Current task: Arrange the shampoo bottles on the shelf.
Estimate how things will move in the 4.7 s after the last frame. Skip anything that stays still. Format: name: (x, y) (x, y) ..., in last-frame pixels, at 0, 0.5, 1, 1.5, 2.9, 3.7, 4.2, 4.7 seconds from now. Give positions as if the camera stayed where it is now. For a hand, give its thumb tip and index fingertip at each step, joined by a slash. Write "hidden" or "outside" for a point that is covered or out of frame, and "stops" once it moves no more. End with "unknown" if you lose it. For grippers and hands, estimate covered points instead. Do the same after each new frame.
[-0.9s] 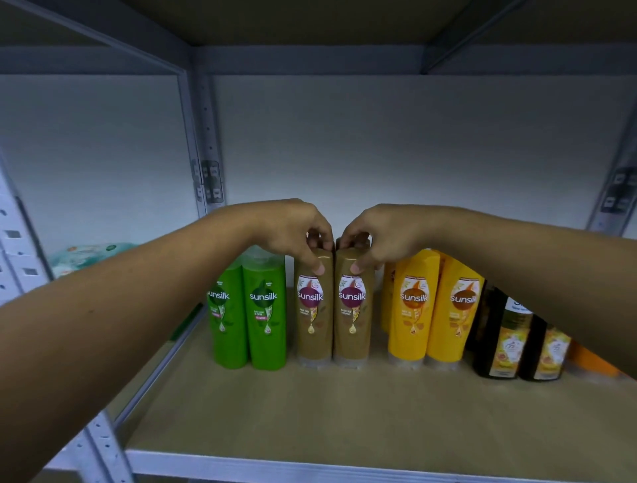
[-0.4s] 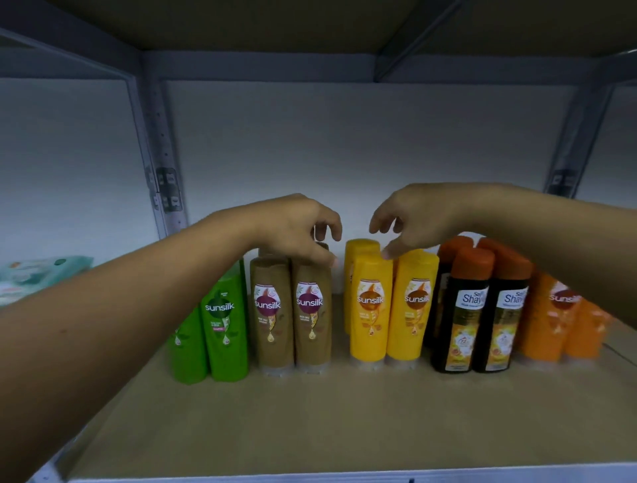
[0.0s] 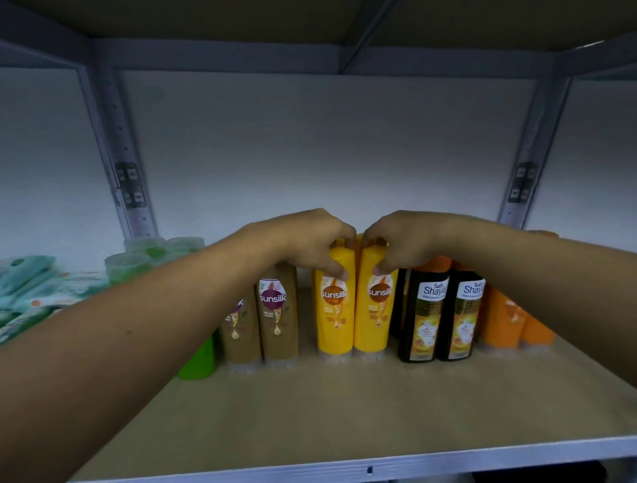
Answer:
yellow Sunsilk bottle: (311, 280) (320, 262) (327, 246) (324, 247) hidden hidden hidden hidden
yellow Sunsilk bottle: hidden hidden (368, 247) (358, 247) hidden (377, 238) stops
black Shayla bottle with orange cap: (400, 302) (400, 302) (400, 302) (400, 302) hidden (424, 236) (412, 241) (415, 238)
black Shayla bottle with orange cap: hidden hidden hidden hidden hidden (453, 237) (447, 241) (467, 233)
left hand: (351, 275)/(353, 246) (351, 262)/(349, 240) (345, 233)/(343, 222) (344, 236)/(339, 232) (454, 270)/(453, 246) (438, 236)/(432, 229) (432, 236)/(427, 228) (474, 222)/(470, 209)
right hand: (368, 272)/(358, 243) (357, 252)/(354, 235) (354, 236)/(353, 223) (351, 240)/(349, 231) (475, 259)/(460, 235) (451, 239)/(442, 230) (446, 236)/(436, 229) (518, 221)/(498, 218)

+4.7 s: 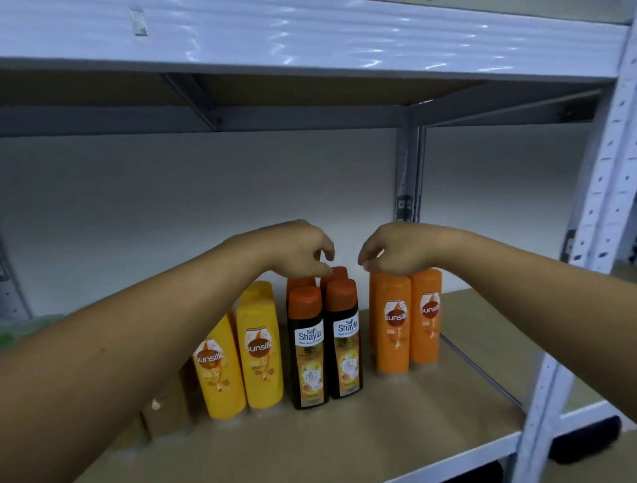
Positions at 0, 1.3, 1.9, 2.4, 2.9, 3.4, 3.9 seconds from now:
orange Sunsilk bottle: (374, 304) (374, 304) (374, 304) (374, 304) (374, 304) (378, 275) (373, 281)
orange Sunsilk bottle: hidden hidden hidden hidden (411, 266) (404, 271) (399, 271)
left hand: (334, 267)/(337, 253) (410, 302)/(415, 271) (410, 302)/(415, 273) (404, 301)/(407, 276) (397, 263)/(391, 251) (393, 274)/(386, 261) (393, 266)/(390, 256)
right hand: (369, 263)/(359, 260) (420, 285)/(414, 261) (417, 285)/(412, 261) (413, 285)/(409, 263) (411, 260)/(410, 250) (397, 268)/(397, 259) (390, 264)/(392, 250)

